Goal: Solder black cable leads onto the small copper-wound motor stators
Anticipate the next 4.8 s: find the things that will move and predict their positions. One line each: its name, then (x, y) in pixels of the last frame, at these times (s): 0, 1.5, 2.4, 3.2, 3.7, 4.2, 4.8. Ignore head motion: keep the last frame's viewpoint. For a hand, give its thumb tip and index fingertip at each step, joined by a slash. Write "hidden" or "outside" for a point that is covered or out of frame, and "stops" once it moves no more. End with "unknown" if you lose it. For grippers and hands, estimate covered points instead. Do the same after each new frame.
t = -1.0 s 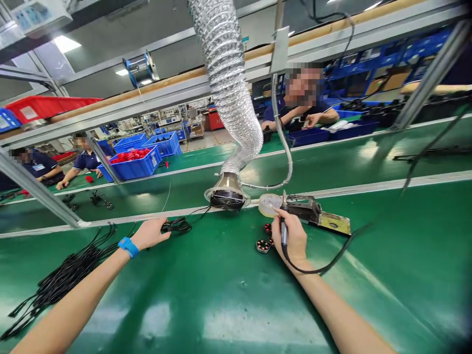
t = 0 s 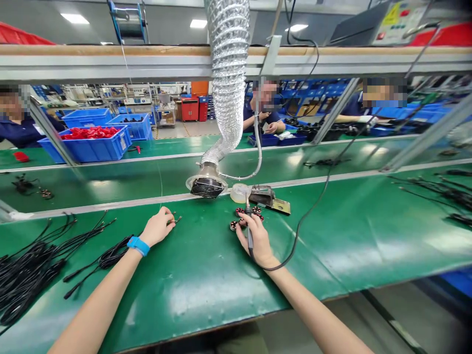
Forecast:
soldering iron: (249, 232) (208, 233) (210, 233) (211, 232) (210, 230) (212, 231) (213, 227)
bundled black cable: (114, 255) (114, 255) (114, 255) (114, 255) (114, 255) (118, 255) (128, 252)
copper-wound motor stator: (235, 225) (197, 234) (199, 233) (199, 232) (200, 231) (201, 232) (197, 233)
left hand: (174, 222)/(172, 225) (193, 224)/(194, 224) (197, 224)/(194, 229) (197, 221)/(193, 227) (197, 227)/(194, 231) (184, 247)/(182, 248) (195, 233)/(196, 234)
right hand: (239, 224)/(238, 213) (195, 241)/(197, 222) (201, 236)/(197, 223) (202, 235)/(198, 222) (201, 234)/(198, 221) (202, 233)/(199, 221) (200, 229)/(200, 220)

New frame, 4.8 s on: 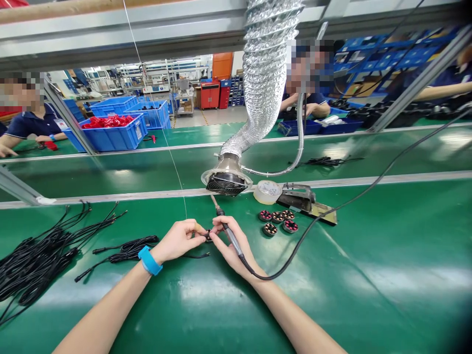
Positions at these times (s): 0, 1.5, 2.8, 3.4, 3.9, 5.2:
soldering iron: (229, 233) (227, 240) (244, 236) (237, 235) (222, 237) (253, 241)
thin solder wire: (178, 175) (173, 180) (169, 180) (169, 181) (176, 180) (173, 182)
left hand: (207, 237)/(208, 237) (205, 234)/(204, 239) (199, 229)/(200, 233) (200, 228)/(200, 233) (206, 233)/(206, 239) (205, 233)/(200, 240)
right hand: (213, 234)/(214, 222) (213, 236)/(209, 226) (228, 227)/(220, 229) (221, 227)/(215, 221) (213, 233)/(206, 219) (233, 229)/(225, 237)

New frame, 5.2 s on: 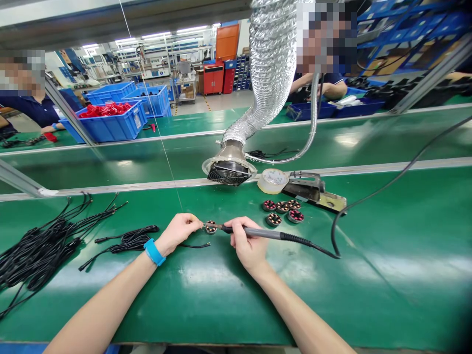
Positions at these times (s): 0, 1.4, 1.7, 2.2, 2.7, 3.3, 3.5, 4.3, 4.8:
soldering iron: (254, 232) (251, 232) (255, 232) (257, 231) (252, 231) (221, 230) (220, 231) (221, 235) (223, 234)
right hand: (234, 220)/(225, 228) (231, 220)/(223, 228) (234, 219)/(225, 226) (235, 219)/(226, 226) (232, 219)/(224, 225) (212, 226)/(205, 211) (212, 226)/(203, 214) stops

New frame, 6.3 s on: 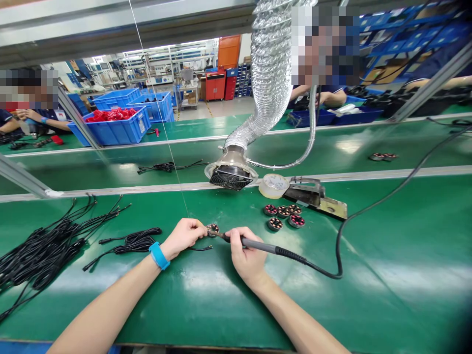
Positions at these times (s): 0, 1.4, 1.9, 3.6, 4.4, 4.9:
soldering iron: (251, 243) (222, 231) (225, 227) (216, 222) (227, 232) (223, 234)
bundled black cable: (164, 167) (164, 167) (164, 167) (127, 166) (88, 167) (61, 247)
left hand: (206, 231)/(206, 236) (207, 226)/(203, 234) (207, 226)/(200, 230) (147, 164)/(146, 166) (14, 105)/(23, 119) (109, 218)/(109, 218)
right hand: (233, 229)/(226, 238) (211, 232)/(209, 212) (216, 230)/(213, 211) (217, 219)/(207, 205) (218, 227)/(212, 213) (216, 229)/(210, 215)

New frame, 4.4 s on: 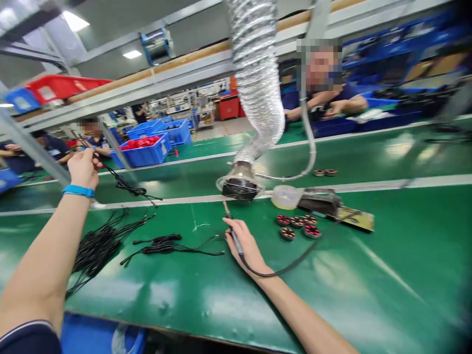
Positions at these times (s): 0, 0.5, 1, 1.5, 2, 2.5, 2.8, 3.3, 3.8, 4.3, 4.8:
bundled black cable: (125, 184) (106, 244) hidden hidden hidden hidden hidden hidden hidden hidden hidden
left hand: (89, 147)/(93, 154) (138, 224)/(138, 224) (215, 234)/(215, 234) (223, 234)/(221, 236) (222, 237)/(221, 237) (220, 237)/(222, 239) (221, 236)/(223, 239) stops

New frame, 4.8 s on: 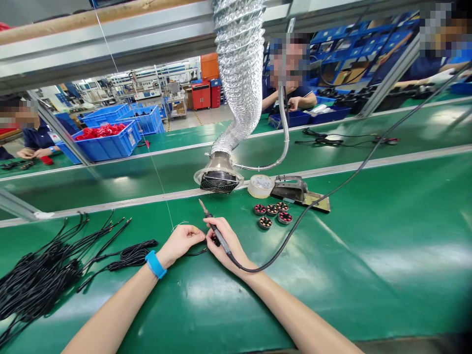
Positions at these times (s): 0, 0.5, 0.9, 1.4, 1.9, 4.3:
soldering iron: (219, 236) (218, 235) (219, 235) (217, 239) (217, 239) (234, 228)
bundled black cable: (134, 254) (135, 253) (136, 253) (134, 253) (135, 254) (149, 257)
copper-wound motor stator: (215, 239) (215, 238) (215, 238) (211, 239) hidden (217, 228)
pair of copper-wound stators: (265, 166) (265, 166) (265, 166) (265, 166) (265, 166) (130, 179)
left hand: (207, 235)/(205, 240) (208, 236)/(204, 239) (208, 232)/(203, 240) (204, 233)/(200, 236) (205, 234)/(200, 239) (143, 183)/(132, 176)
right hand: (211, 234)/(202, 221) (211, 235)/(202, 220) (212, 235)/(204, 221) (210, 242)/(203, 224) (210, 237)/(201, 224) (231, 215)/(221, 202)

